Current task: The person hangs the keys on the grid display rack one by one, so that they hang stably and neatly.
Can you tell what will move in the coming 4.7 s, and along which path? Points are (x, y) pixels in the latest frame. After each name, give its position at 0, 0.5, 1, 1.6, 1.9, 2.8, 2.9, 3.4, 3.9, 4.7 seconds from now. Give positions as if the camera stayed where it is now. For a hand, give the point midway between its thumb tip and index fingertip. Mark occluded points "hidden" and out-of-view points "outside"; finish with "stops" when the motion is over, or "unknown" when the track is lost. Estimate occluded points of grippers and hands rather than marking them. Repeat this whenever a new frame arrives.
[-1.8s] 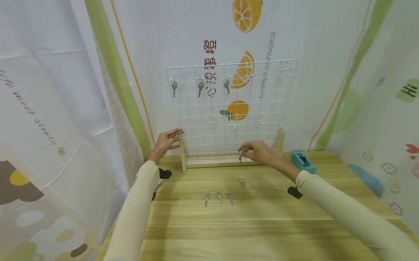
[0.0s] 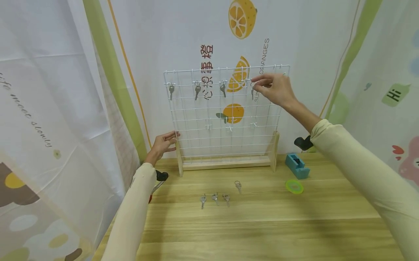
silver key with ring: (253, 92) (250, 87) (251, 87) (248, 88) stops
right hand: (255, 84) (253, 79) (254, 78) (251, 80) (251, 79) (254, 106) (253, 111) (252, 132) (249, 147) (243, 167)

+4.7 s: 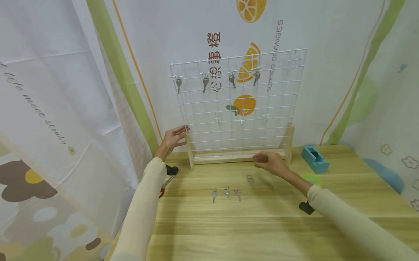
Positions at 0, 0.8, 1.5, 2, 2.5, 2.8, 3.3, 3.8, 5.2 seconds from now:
silver key with ring: (251, 181) (251, 181) (251, 180) (251, 181) (250, 181) (251, 181) (252, 180) (257, 163) (296, 77)
right hand: (255, 162) (251, 175) (251, 176) (251, 178) (251, 178) (251, 178) (252, 174) (258, 157) (301, 65)

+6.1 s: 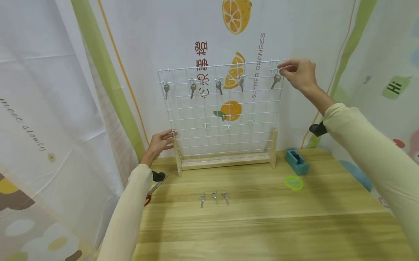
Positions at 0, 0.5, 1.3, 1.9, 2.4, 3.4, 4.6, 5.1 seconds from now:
silver key with ring: (202, 199) (202, 199) (202, 199) (202, 199) (202, 199) (202, 199) (201, 197) (204, 179)
right hand: (281, 67) (281, 68) (272, 99) (240, 139) (224, 156) (207, 183) (201, 192) (203, 176)

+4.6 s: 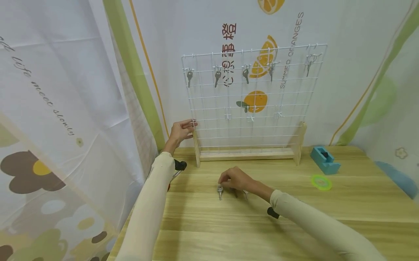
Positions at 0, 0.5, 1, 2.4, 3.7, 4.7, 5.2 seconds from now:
silver key with ring: (220, 191) (224, 173) (227, 143) (229, 124) stops
right hand: (220, 186) (223, 169) (228, 138) (229, 116) (237, 153) (235, 180) (234, 186)

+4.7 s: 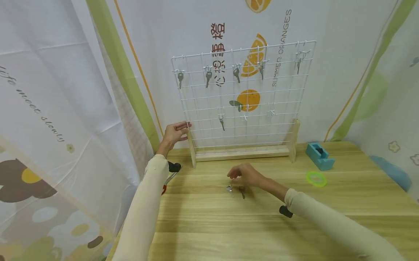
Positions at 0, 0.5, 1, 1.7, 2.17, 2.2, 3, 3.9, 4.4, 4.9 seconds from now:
silver key with ring: (230, 189) (229, 189) (231, 184) (237, 160) (242, 139) (243, 138) (247, 126) stops
right hand: (230, 180) (229, 186) (230, 178) (237, 155) (243, 134) (244, 133) (248, 119) (248, 117) (253, 127) (251, 143)

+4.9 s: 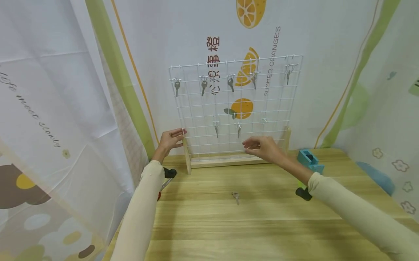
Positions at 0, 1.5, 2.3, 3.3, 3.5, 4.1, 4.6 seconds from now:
silver key with ring: (236, 197) (236, 196) (237, 194) (258, 156) (261, 148) (268, 129) (269, 127)
right hand: (245, 149) (235, 193) (237, 188) (258, 151) (263, 142) (270, 123) (271, 120)

